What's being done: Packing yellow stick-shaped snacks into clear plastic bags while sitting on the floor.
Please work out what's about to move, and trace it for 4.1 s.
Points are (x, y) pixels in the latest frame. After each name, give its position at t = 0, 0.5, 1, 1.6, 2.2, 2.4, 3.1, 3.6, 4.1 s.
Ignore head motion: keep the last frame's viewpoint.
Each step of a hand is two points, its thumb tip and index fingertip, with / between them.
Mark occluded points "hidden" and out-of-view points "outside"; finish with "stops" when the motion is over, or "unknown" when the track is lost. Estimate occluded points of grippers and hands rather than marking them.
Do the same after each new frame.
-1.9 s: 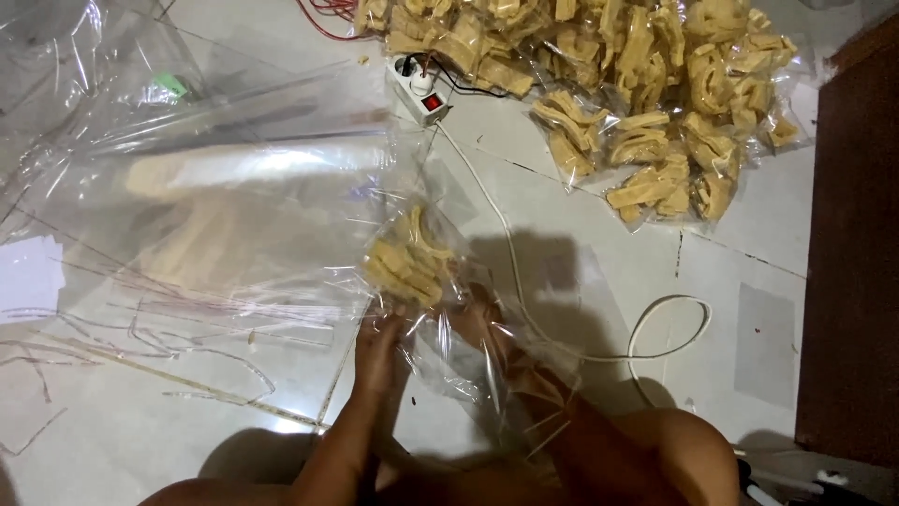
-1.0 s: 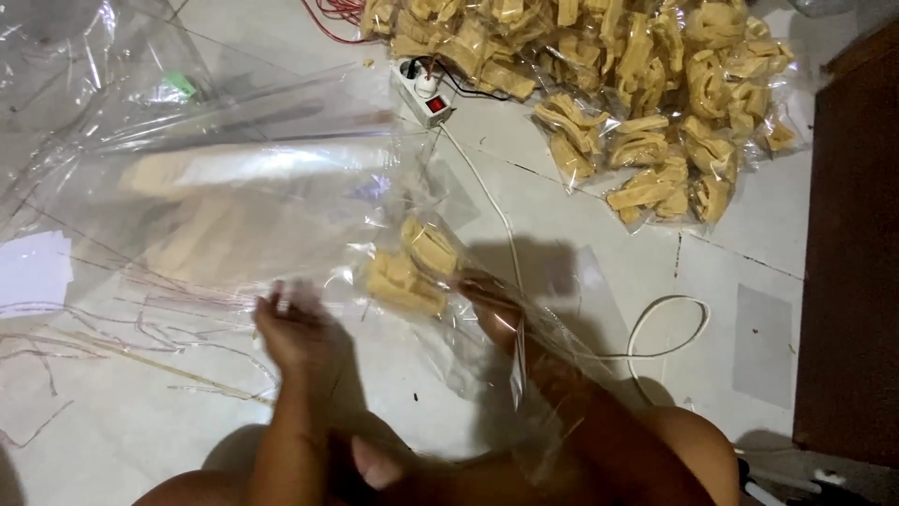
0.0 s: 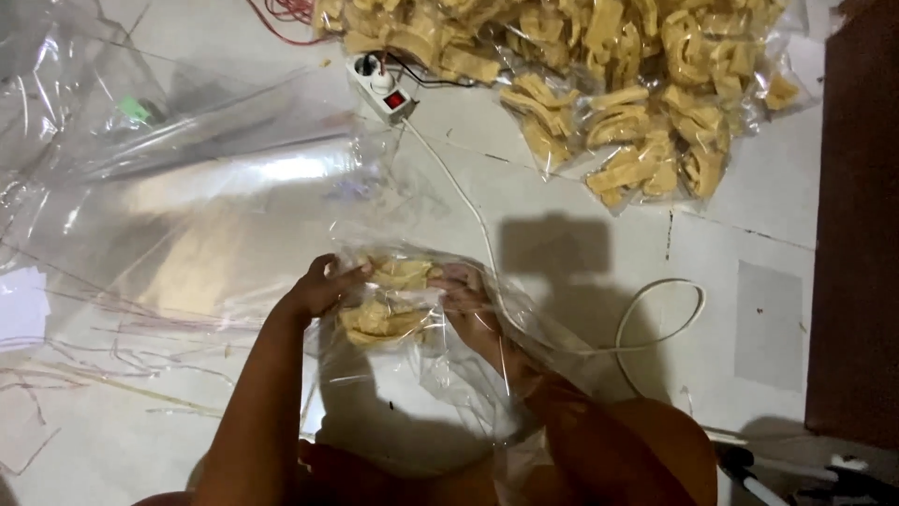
large clear plastic bag: (435, 344) (434, 355) (429, 351) (431, 350) (429, 357) (426, 357) (432, 360) (417, 364) (422, 365)
packet of yellow snacks: (398, 273) (379, 273) (371, 273) (389, 271) (392, 265) (380, 272) (388, 276) (376, 281) (374, 282)
packet of yellow snacks: (385, 322) (383, 335) (369, 331) (391, 316) (394, 299) (388, 311) (390, 306) (380, 316) (389, 308)
left hand: (369, 271)/(332, 263) (364, 288)/(360, 298) (353, 269)/(354, 287) (379, 293)/(359, 294) (366, 298)/(374, 310) (360, 291)/(368, 302) (371, 330)/(355, 320) (339, 306)/(342, 304) (378, 335)/(365, 319)
right hand: (439, 302)/(440, 295) (433, 306)/(420, 289) (424, 342)/(429, 323) (438, 325)/(448, 315) (436, 315)/(441, 309) (436, 306)/(429, 307) (446, 297)/(431, 281) (440, 355)/(434, 271) (422, 307)/(437, 281)

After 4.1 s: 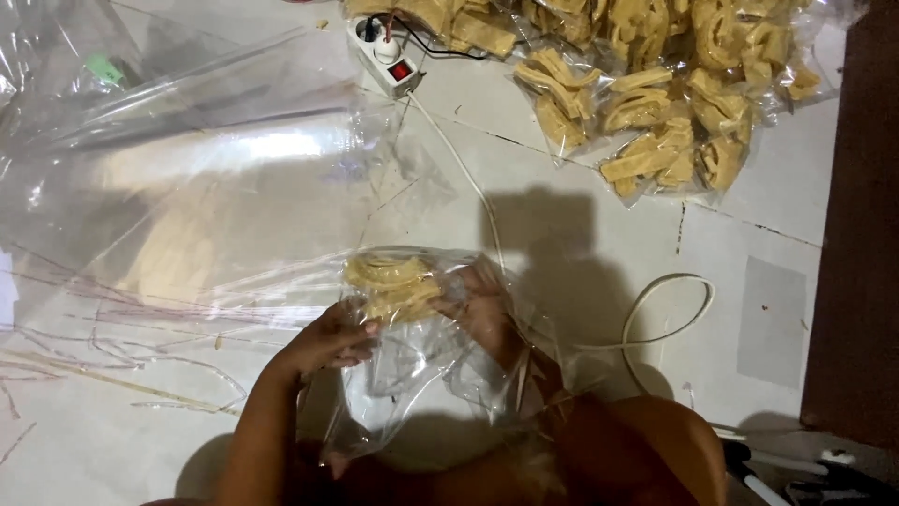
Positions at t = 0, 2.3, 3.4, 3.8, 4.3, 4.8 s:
large clear plastic bag: (428, 358) (457, 277) (433, 252) stops
packet of yellow snacks: (386, 273) (372, 238) (323, 245) stops
packet of yellow snacks: (402, 301) (375, 270) (333, 278) stops
packet of yellow snacks: hidden (775, 212) (602, 139) (474, 365) (435, 489) (430, 438)
packet of yellow snacks: (639, 160) (639, 160) (615, 127) (516, 362) (494, 463) (468, 438)
left hand: (377, 322)/(359, 303) (293, 306)/(292, 267) (428, 385)/(431, 391) (459, 354)/(454, 285) (352, 453)/(421, 392) outside/(406, 371)
right hand: (426, 295)/(441, 268) (770, 252)/(782, 223) (596, 161)/(587, 160) (532, 447)/(511, 387) (621, 492)/(576, 499) (520, 498)/(506, 373)

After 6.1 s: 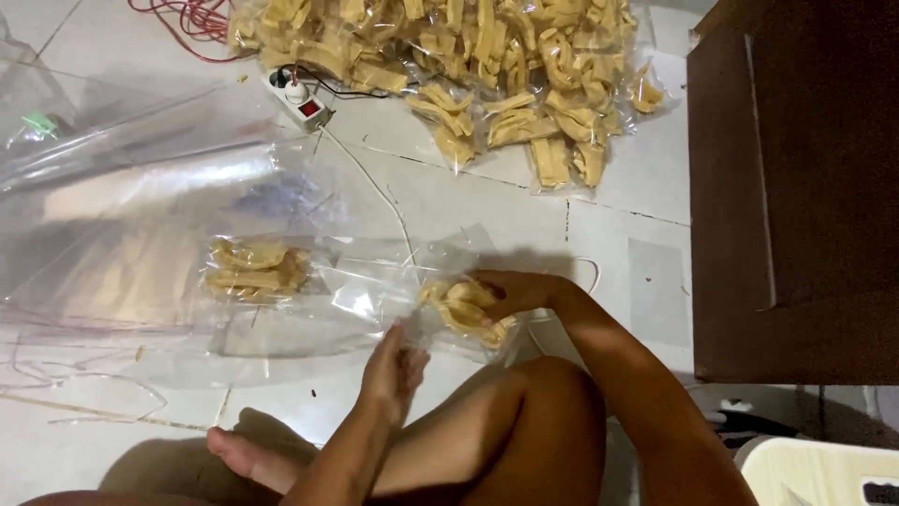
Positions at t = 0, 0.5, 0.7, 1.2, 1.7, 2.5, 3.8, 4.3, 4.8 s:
large clear plastic bag: (351, 302) (337, 295) (325, 292) (296, 316) (302, 328) (314, 325) (304, 344) stops
packet of yellow snacks: (461, 305) (420, 291) (393, 300) (348, 312) (311, 320) (278, 315) (269, 327) (266, 335) (273, 324)
packet of yellow snacks: (475, 313) (435, 298) (413, 305) (372, 315) (344, 324) (300, 329) (292, 349) (298, 356) (306, 357)
left hand: (392, 326)/(412, 336) (392, 322)/(382, 308) (382, 318)/(370, 309) (365, 358)/(375, 344) (302, 343)/(263, 336) (277, 364)/(237, 358) (218, 379)/(243, 383) (223, 376)/(248, 368) (209, 384)/(248, 370)
right hand: (491, 321)/(465, 279) (441, 321)/(440, 264) (421, 329)/(413, 278) (384, 328)/(363, 289) (340, 322)/(332, 293) (318, 325)/(303, 300) (328, 345)/(306, 317) (327, 325)/(311, 313) (337, 315)/(321, 303)

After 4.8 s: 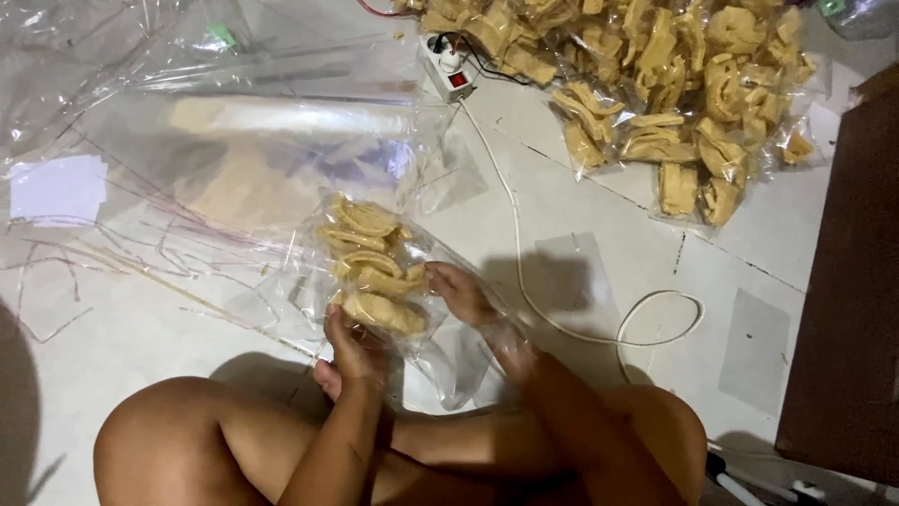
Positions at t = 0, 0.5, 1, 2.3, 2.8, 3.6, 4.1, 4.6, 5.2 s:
large clear plastic bag: (410, 302) (418, 303) (448, 292) (457, 298) (446, 279) (462, 296) (436, 280) stops
packet of yellow snacks: (362, 216) (362, 216) (411, 216) (417, 218) (395, 215) (392, 223) (385, 204) stops
packet of yellow snacks: (357, 243) (357, 243) (412, 239) (420, 238) hidden hidden (382, 232) stops
packet of yellow snacks: (377, 273) (372, 271) (400, 271) hidden hidden hidden (381, 263) stops
packet of yellow snacks: (382, 312) (383, 301) (406, 302) hidden hidden hidden (376, 298) stops
packet of yellow snacks: hidden hidden (792, 279) (792, 279) (776, 303) (700, 208) (625, 489) outside outside
packet of yellow snacks: (678, 190) (678, 190) (678, 190) (678, 190) (678, 190) (698, 198) (533, 302) (513, 447) (506, 437)
left hand: (318, 309)/(342, 308) (381, 301)/(393, 314) (378, 281)/(364, 253) (425, 275)/(414, 235) (393, 266)/(372, 224) (417, 272)/(421, 244) (495, 282)/(517, 243) (456, 332)/(471, 304) (497, 428)/(444, 319)
right hand: (432, 282)/(420, 267) (427, 321)/(425, 274) (461, 269)/(459, 272) (589, 335)/(561, 321) (735, 321)/(788, 331) (686, 217)/(673, 214) (591, 452)/(568, 400) (548, 456)/(492, 417) (499, 462)/(520, 362)

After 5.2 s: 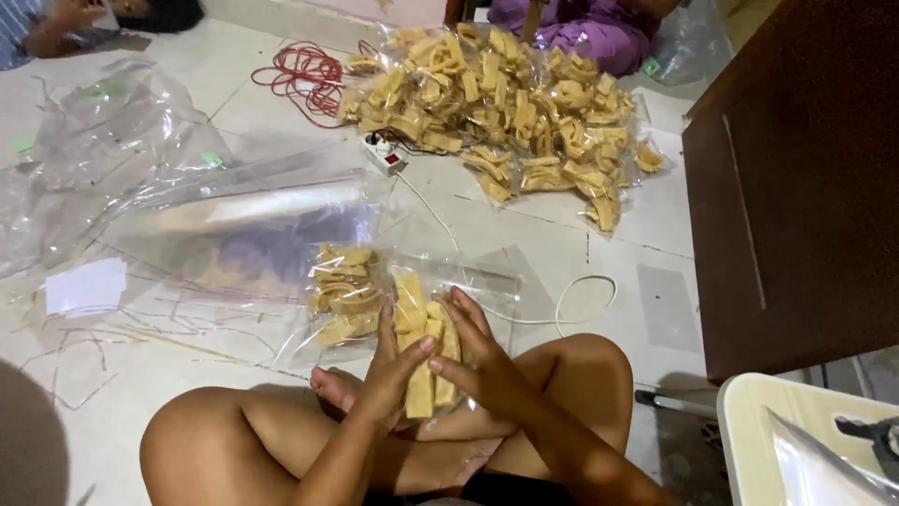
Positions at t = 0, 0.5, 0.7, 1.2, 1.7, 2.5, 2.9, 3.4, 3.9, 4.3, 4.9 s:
large clear plastic bag: (386, 295) (386, 295) (386, 295) (386, 295) (387, 294) (381, 275) (386, 277) (370, 271) (373, 264) (378, 263) (387, 270)
packet of yellow snacks: (347, 329) (347, 329) (347, 329) (347, 329) (329, 298) (312, 296) stops
packet of yellow snacks: (416, 351) (439, 380) (440, 363) (489, 249) (490, 297) (497, 286) (499, 278) (492, 264) (489, 270) (478, 282) (429, 295)
packet of yellow snacks: (441, 354) (458, 385) (458, 367) (500, 263) (502, 316) (500, 303) (500, 293) (494, 284) (492, 290) (477, 304) (435, 312)
left hand: (430, 342)/(390, 295) (452, 385)/(417, 300) (447, 370)/(406, 305) (402, 292)/(384, 297) (336, 300)/(319, 311) (441, 344)/(433, 346) (454, 351)/(449, 333) (437, 318)/(433, 314) (429, 296)/(425, 305) (445, 285)/(435, 300) (487, 323)/(468, 332)
right hand: (435, 363)/(439, 300) (451, 315)/(455, 297) (452, 297)/(475, 252) (498, 295)/(510, 217) (512, 321)/(497, 273) (512, 305)/(507, 269) (506, 318)/(513, 261) (492, 310)/(507, 251) (493, 314)/(502, 253) (481, 316)/(468, 274) (463, 321)/(452, 287)

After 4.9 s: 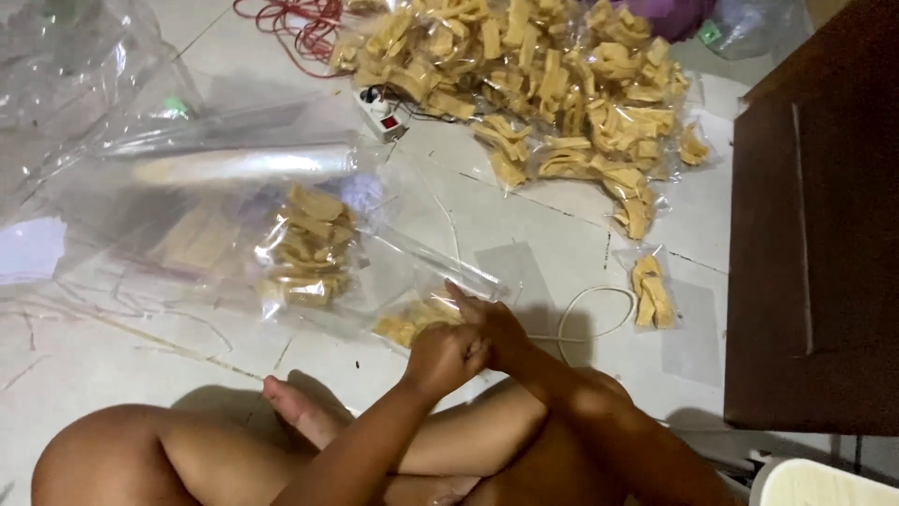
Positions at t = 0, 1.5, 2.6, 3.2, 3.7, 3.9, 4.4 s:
large clear plastic bag: (372, 274) (318, 301) (317, 301) (368, 310) (366, 301) (371, 297) (372, 296)
packet of yellow snacks: (417, 322) (318, 330) (311, 342) (354, 359) (357, 323) (342, 311) (337, 296)
packet of yellow snacks: (428, 319) (327, 335) (324, 351) (360, 371) (363, 332) (352, 320) (345, 308)
left hand: (486, 347)/(463, 357) (247, 326)/(297, 352) (262, 334)/(266, 345) (304, 316)/(306, 320) (335, 307)/(312, 320) (335, 316)/(316, 331) (366, 319)/(335, 334)
right hand: (459, 335)/(449, 295) (323, 359)/(313, 315) (305, 322)/(310, 312) (357, 348)/(356, 312) (358, 345)/(355, 301) (354, 315)/(365, 285) (353, 315)/(366, 283)

